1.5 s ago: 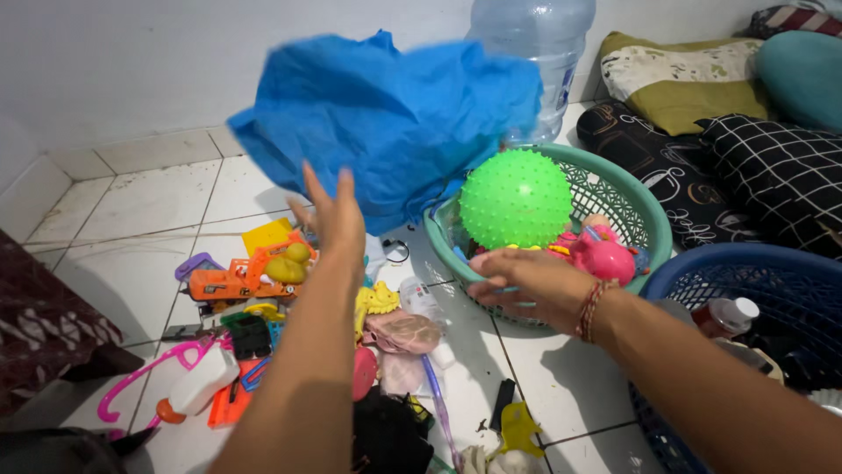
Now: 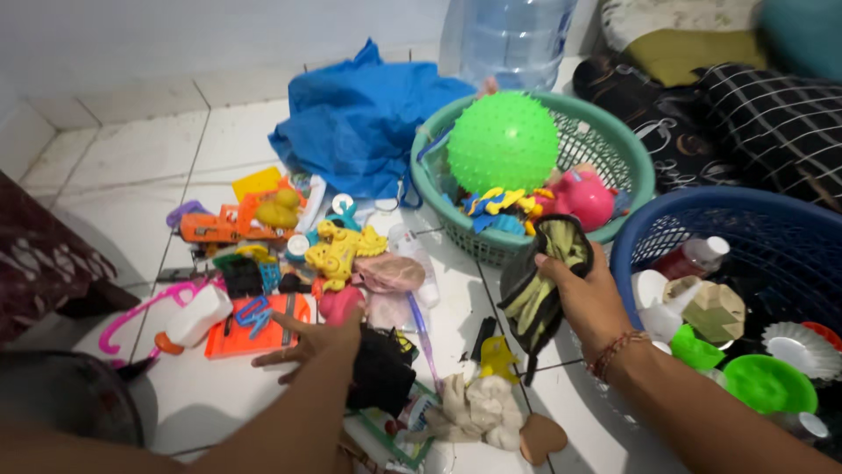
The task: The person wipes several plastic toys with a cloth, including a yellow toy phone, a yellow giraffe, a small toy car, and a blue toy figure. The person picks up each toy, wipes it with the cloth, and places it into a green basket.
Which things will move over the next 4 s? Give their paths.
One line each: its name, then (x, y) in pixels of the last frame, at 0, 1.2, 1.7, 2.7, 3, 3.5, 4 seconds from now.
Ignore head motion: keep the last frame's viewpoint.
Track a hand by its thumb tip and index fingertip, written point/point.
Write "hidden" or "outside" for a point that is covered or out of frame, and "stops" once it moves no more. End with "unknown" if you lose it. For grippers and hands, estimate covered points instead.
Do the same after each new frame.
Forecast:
green and grey cloth: (542, 283) (379, 210) (379, 218) (309, 158) (311, 213) (377, 266) (319, 189)
orange toy excavator: (224, 226) (202, 204) (215, 198) (215, 198) (232, 199) (305, 253) (331, 288)
yellow rubber duck: (278, 209) (278, 209) (278, 209) (278, 209) (283, 209) (359, 278) (385, 286)
small yellow toy truck: hidden hidden (170, 213) (170, 213) (170, 213) (170, 213) (224, 214)
small orange toy car: hidden (271, 236) (320, 245) (314, 324) stops
small blue toy cage: (268, 275) (268, 275) (307, 306) (387, 348) stops
left hand: (360, 303)/(269, 314) (249, 216)/(218, 214) (315, 261)/(314, 263) (253, 197)/(208, 196) (298, 236)/(276, 211) (349, 292)/(351, 285) (256, 210)/(217, 200)
right hand: (541, 259)/(558, 241) (382, 205)/(387, 185) (382, 219)/(385, 195) (309, 171)/(319, 145) (303, 236)/(310, 200) (375, 271)/(379, 247) (329, 185)/(332, 160)

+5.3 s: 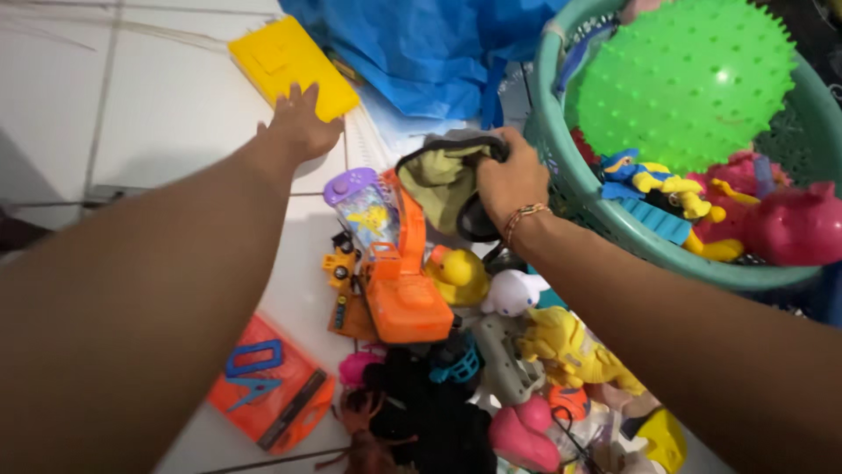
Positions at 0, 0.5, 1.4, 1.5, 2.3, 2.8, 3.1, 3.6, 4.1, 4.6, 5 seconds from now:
green and grey cloth: (445, 187) (460, 212) (529, 253) (551, 271) outside outside outside outside outside outside outside
left hand: (330, 111)/(303, 80) (349, 185)/(324, 143) (402, 133)/(395, 147) (428, 130)/(419, 147) outside outside (829, 310)/(816, 254) (503, 295)/(479, 208) (517, 295)/(500, 215) (520, 255)/(485, 212) (629, 228)/(564, 208)
right hand: (486, 154)/(486, 136) (498, 186)/(503, 167) (600, 233)/(598, 201) (625, 257)/(621, 223) outside outside outside outside outside outside outside

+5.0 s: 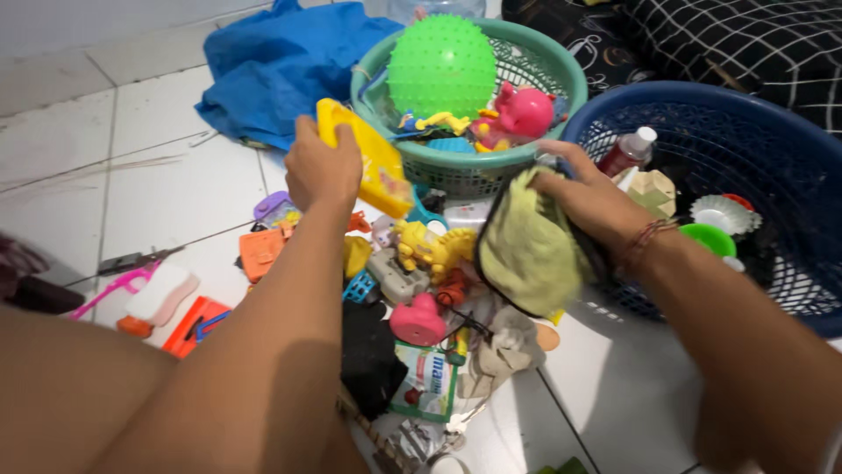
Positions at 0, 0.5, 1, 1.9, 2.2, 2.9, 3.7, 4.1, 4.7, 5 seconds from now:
green and grey cloth: (529, 248) (529, 156) (526, 205) (500, 224) (524, 245) (507, 188) (507, 225) (500, 180) (477, 212) (503, 209)
yellow toy phone: (366, 158) (478, 183) (488, 197) (468, 201) (474, 179) (480, 233) (462, 223) (486, 239) (434, 177) (464, 204)
white toy phone handset: (516, 229) (553, 301) stops
left hand: (341, 130)/(318, 136) (488, 135)/(496, 163) (476, 175)/(478, 172) (453, 189)/(455, 154) (423, 144)/(416, 115) (462, 151)/(502, 207) (454, 146)/(496, 188) (451, 149)/(502, 190) (395, 108)/(459, 128) (442, 129)/(486, 161)
right hand: (538, 181)/(532, 167) (561, 115)/(540, 115) (518, 196)/(538, 177) (507, 187)/(508, 177) (541, 196)/(513, 203) (494, 184)/(497, 162) (494, 204)/(486, 191) (507, 207)/(485, 173) (460, 177)/(453, 155) (485, 190)/(493, 178)

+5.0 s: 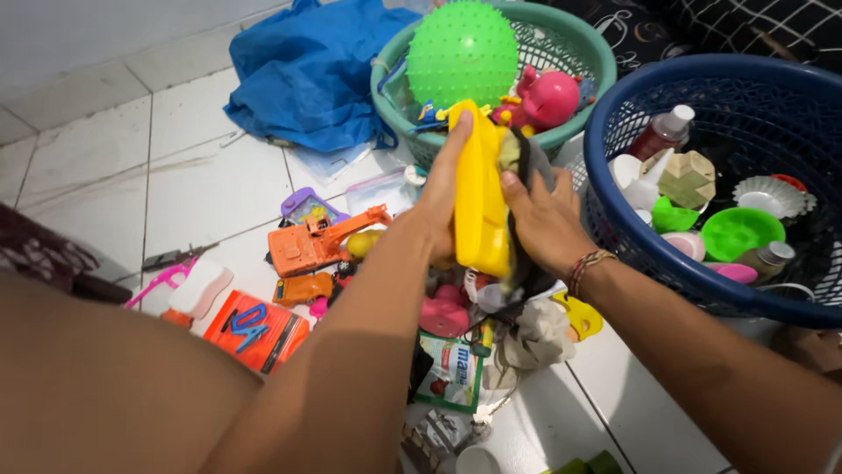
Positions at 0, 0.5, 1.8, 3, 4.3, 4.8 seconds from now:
green and grey cloth: (526, 198) (492, 201) (523, 245) (536, 144) (542, 211) (502, 188)
yellow toy phone: (480, 191) (464, 181) (466, 172) (485, 183) (449, 160) (469, 213)
left hand: (461, 117)/(507, 148) (464, 135)/(493, 164) (453, 135)/(441, 143) (465, 137)/(465, 144) (408, 147)/(449, 138) (470, 125)/(515, 154)
right hand: (507, 178)/(515, 166) (473, 218)/(471, 180) (518, 204)/(525, 174) (549, 117)/(552, 76) (563, 138)/(547, 139) (490, 174)/(497, 151)

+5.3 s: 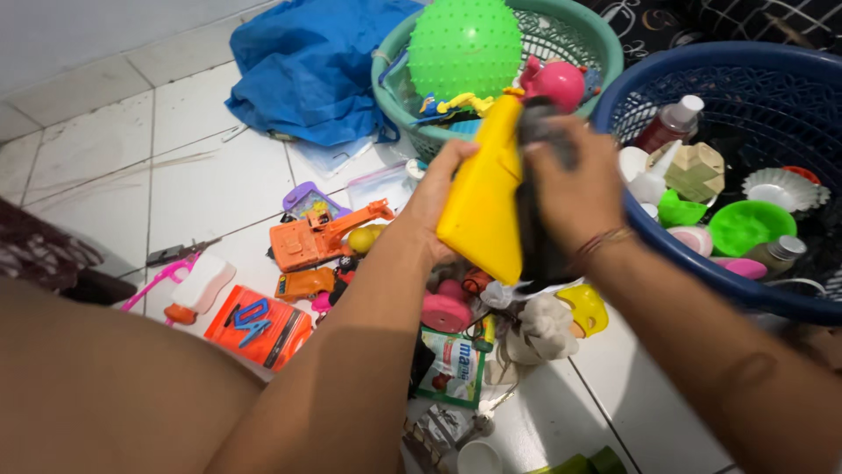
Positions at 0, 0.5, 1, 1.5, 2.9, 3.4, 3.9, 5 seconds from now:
green and grey cloth: (542, 198) (529, 226) (523, 251) (534, 171) (557, 286) (563, 167) (528, 234) (556, 147)
yellow toy phone: (487, 191) (456, 162) (434, 163) (502, 198) (443, 254) (427, 292) (426, 289) (436, 279)
white toy phone handset: (500, 294) (500, 294) (500, 294) (500, 294) (511, 275) (490, 194) (489, 175) (461, 179)
left hand: (473, 146)/(515, 158) (415, 131)/(467, 124) (390, 136)/(441, 122) (501, 142)/(536, 165) (415, 231)/(395, 224) (479, 152)/(510, 177) (480, 147)/(496, 181) (463, 155)/(468, 156)
right hand: (530, 151)/(543, 128) (508, 181)/(516, 155) (503, 204)/(511, 182) (535, 144)/(541, 108) (541, 248)/(544, 254) (554, 132)/(543, 97) (508, 193)/(502, 163) (580, 106)/(538, 118)

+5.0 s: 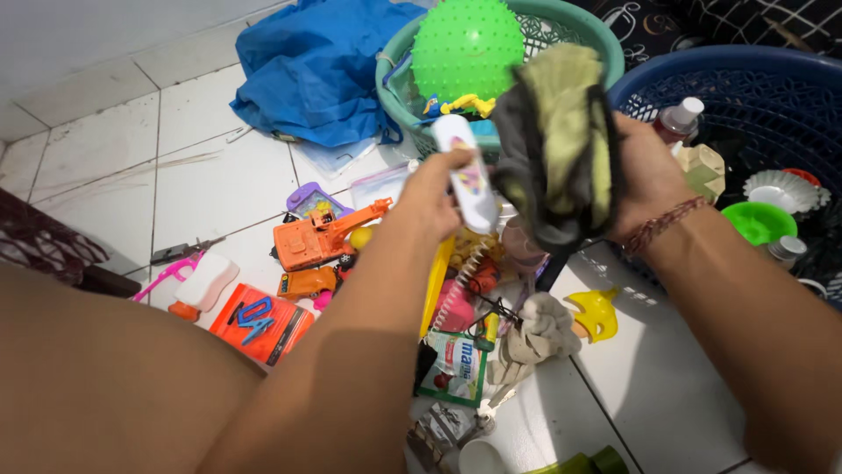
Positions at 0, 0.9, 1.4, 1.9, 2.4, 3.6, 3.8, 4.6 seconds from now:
green and grey cloth: (559, 145) (494, 206) (482, 213) (534, 209) (543, 154) (503, 162) (504, 182) (495, 207)
yellow toy phone: (438, 276) (461, 262) (429, 277) (418, 274) (440, 165) (460, 174) (452, 175) (438, 167)
white toy phone handset: (466, 174) (493, 290) (497, 231) (501, 160) (505, 102) (474, 156) (457, 143) (437, 161)
left hand: (466, 154)/(472, 155) (482, 163)/(502, 173) (413, 138)/(433, 149) (450, 280)/(381, 240) (415, 150)/(452, 136) (484, 141)/(497, 141) (473, 134)/(501, 136) (434, 132)/(440, 133)
right hand: (583, 104)/(541, 116) (488, 205)/(504, 167) (463, 223)/(489, 163) (513, 197)/(535, 164) (516, 149)/(540, 109) (512, 110)/(512, 79) (490, 174)/(492, 138) (496, 208)/(494, 171)

